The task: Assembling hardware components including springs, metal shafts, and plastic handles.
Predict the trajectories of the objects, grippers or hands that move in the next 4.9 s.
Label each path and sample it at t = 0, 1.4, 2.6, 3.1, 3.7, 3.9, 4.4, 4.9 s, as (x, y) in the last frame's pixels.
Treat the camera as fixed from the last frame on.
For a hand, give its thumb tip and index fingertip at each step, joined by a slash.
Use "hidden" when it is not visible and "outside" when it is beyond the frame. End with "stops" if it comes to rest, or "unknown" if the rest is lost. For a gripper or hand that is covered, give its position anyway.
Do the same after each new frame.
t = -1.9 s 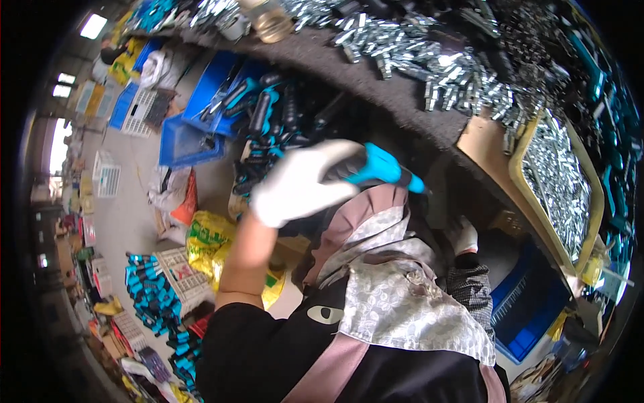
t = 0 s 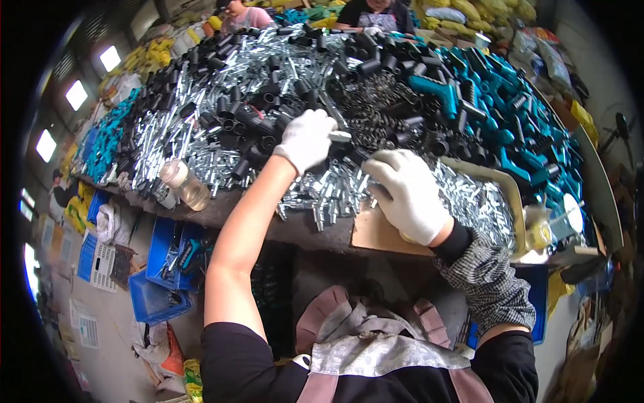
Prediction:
slotted silver metal tube: (338, 136) (439, 232) (379, 273) (368, 296) (321, 295) (309, 294) (329, 288) (364, 277)
left hand: (327, 140)/(330, 131) (310, 81)/(305, 74) (345, 236)/(345, 195) (364, 315)/(371, 269) (302, 306)/(295, 303) (305, 306)/(293, 297) (325, 296)/(315, 286) (352, 285)/(351, 275)
right hand: (375, 189)/(369, 169) (425, 245)/(435, 215) (375, 288)/(373, 270) (366, 304)/(367, 289) (396, 284)/(399, 277) (438, 214)/(439, 211) (427, 157)/(428, 155) (413, 134)/(413, 129)

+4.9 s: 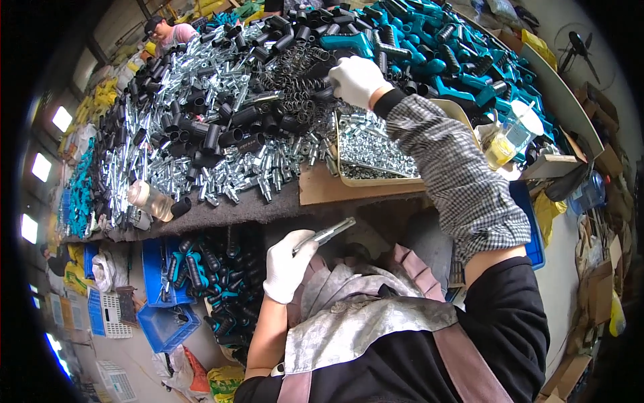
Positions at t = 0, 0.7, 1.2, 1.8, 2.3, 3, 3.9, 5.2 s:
slotted silver metal tube: (324, 235) (335, 235) (321, 232) (325, 239) (356, 248) (361, 264) (353, 258) (321, 226)
coil spring: hidden (384, 85) (382, 140) (375, 223) (372, 244) (374, 259) (363, 250) (332, 205)
thin metal rod: hidden hidden hidden hidden hidden hidden (485, 220) (349, 243)
left hand: (314, 246)/(311, 236) (316, 246)/(319, 240) (296, 244)/(304, 240) (288, 232)/(306, 241) (325, 236)/(339, 255) (357, 274)/(356, 260) (355, 269)/(350, 255) (329, 242)/(315, 224)
right hand: (338, 89)/(338, 84) (394, 86)/(398, 83) (409, 127)/(404, 114) (401, 222)/(398, 210) (390, 243)/(385, 229) (466, 222)/(464, 218) (490, 215)/(492, 210) (358, 243)/(354, 242)

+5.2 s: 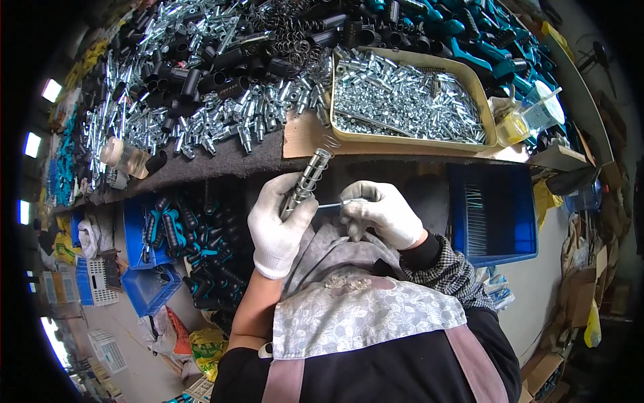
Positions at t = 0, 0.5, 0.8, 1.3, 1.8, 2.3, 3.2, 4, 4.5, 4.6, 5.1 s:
slotted silver metal tube: (306, 183) (308, 188) (312, 216) (327, 229) (334, 235) (330, 227) (319, 216) (314, 202) (322, 194) (318, 191) (329, 180)
coil spring: (320, 159) (321, 169) (333, 204) (352, 220) (354, 229) (353, 214) (336, 206) (330, 193) (337, 185) (334, 183) (347, 175)
thin metal rod: (337, 205) (337, 209) (396, 182) (381, 208) (376, 220) (372, 204) hidden hidden hidden hidden hidden
left hand: (313, 202)/(299, 180) (314, 207)/(302, 188) (315, 229)/(304, 211) (328, 241)/(322, 215) (340, 252)/(338, 225) (333, 238)/(330, 216) (321, 226)/(317, 208) (316, 215)/(311, 199) (319, 202)/(316, 187) (317, 198)/(314, 183) (329, 193)/(327, 176)
right hand: (347, 206)/(343, 204) (357, 208)/(355, 208) (419, 181)/(418, 179) (384, 214)/(382, 205) (371, 236)/(373, 215) (385, 218)/(378, 192) (387, 161)/(378, 146) outside outside outside outside

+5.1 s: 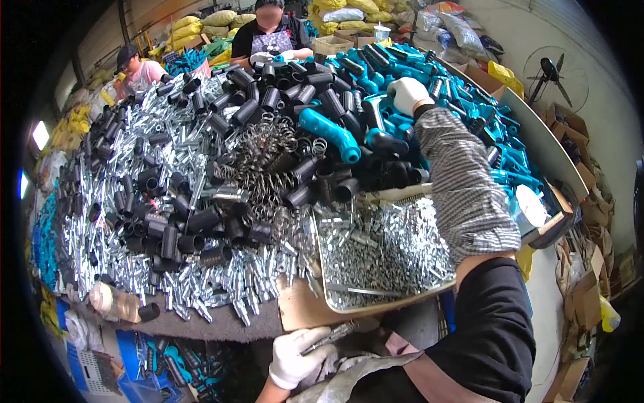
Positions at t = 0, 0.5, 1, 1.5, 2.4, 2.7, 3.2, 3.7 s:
slotted silver metal tube: (330, 338) (335, 378) (348, 382) (342, 391) hidden hidden hidden hidden
coil spring: (345, 329) (353, 368) (368, 371) hidden hidden hidden hidden hidden
teal plastic barrel: (381, 99) (445, 158) (449, 246) (375, 378) (373, 371) (370, 368) (355, 378) (353, 372)
left hand: (332, 348)/(327, 335) (336, 385)/(332, 373) (345, 390)/(343, 377) (358, 394)/(351, 377) (374, 385)/(368, 366) (367, 381)/(364, 362) (364, 384)/(357, 366) (361, 383)/(354, 366)
right hand: (397, 97)/(389, 94) (461, 140)/(459, 111) (441, 281)/(437, 251) (390, 380)/(378, 361) (415, 302)/(415, 296) (431, 258)/(430, 251) (376, 369)/(374, 365) (369, 372)/(366, 364)

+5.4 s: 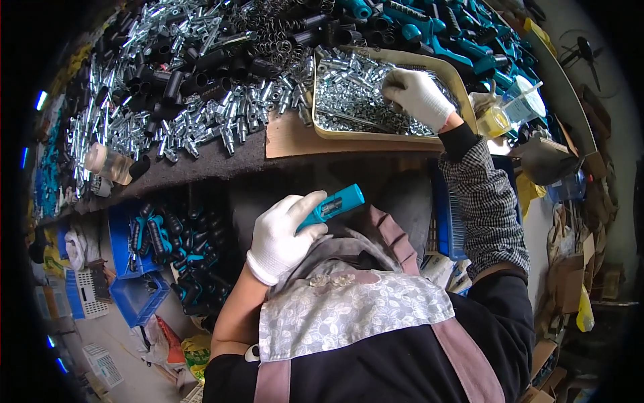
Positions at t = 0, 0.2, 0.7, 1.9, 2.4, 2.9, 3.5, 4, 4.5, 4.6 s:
slotted silver metal tube: hidden hidden hidden hidden hidden hidden (308, 237) (286, 246) (227, 251) (221, 252)
teal plastic barrel: (334, 206) (334, 205) (335, 203) (330, 207) (339, 199) (331, 195) (323, 177) (292, 185) (218, 198) (211, 200)
right hand: (383, 92)/(383, 90) (380, 112)/(387, 104) (383, 98)/(381, 93) (337, 223)/(324, 196) (391, 105)/(393, 97) (387, 118)/(393, 112) (361, 156)/(362, 149) (296, 191)/(296, 180) (215, 207)/(214, 193) (207, 205)/(209, 193)

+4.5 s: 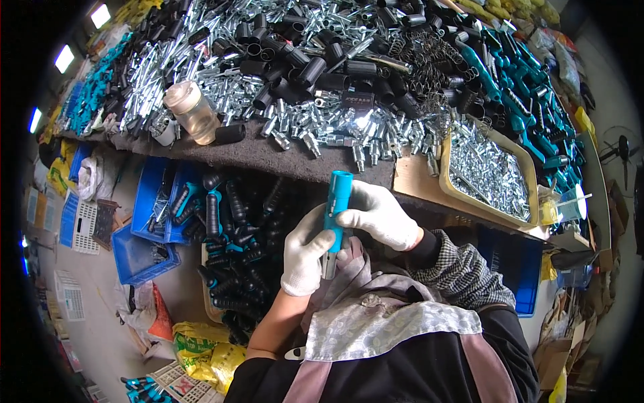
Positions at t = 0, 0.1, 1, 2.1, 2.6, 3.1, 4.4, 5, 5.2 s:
teal plastic barrel: (337, 209) (328, 207) (315, 202) (450, 257) (437, 249) (445, 239) (428, 242) (416, 269) (410, 275)
black plastic grip sleeve: (357, 101) (357, 101) (359, 110) (449, 259) (437, 252) (451, 239) (430, 243) (421, 268) (417, 275)
teal pistol handle with black grip: (478, 68) (478, 68) (478, 68) (478, 68) (478, 68) (478, 68) (493, 205) (477, 267) (489, 246)
yellowish tray of small metal pins: (489, 172) (489, 172) (489, 172) (468, 169) (481, 172) (487, 171) stops
left hand: (332, 229)/(332, 206) (320, 225)/(325, 202) (299, 217)/(316, 206) (457, 275)/(442, 248) (446, 268)/(428, 240) (445, 258)/(436, 221) (445, 267)/(427, 226) (419, 296)/(420, 253) (405, 295)/(410, 259)
right hand: (337, 217)/(333, 201) (328, 212)/(324, 199) (358, 122)/(358, 96) (510, 157)/(506, 150) (530, 173)/(530, 167) (469, 228)/(472, 221) (482, 238)/(468, 210) (469, 290)/(456, 251) (459, 284)/(447, 263)

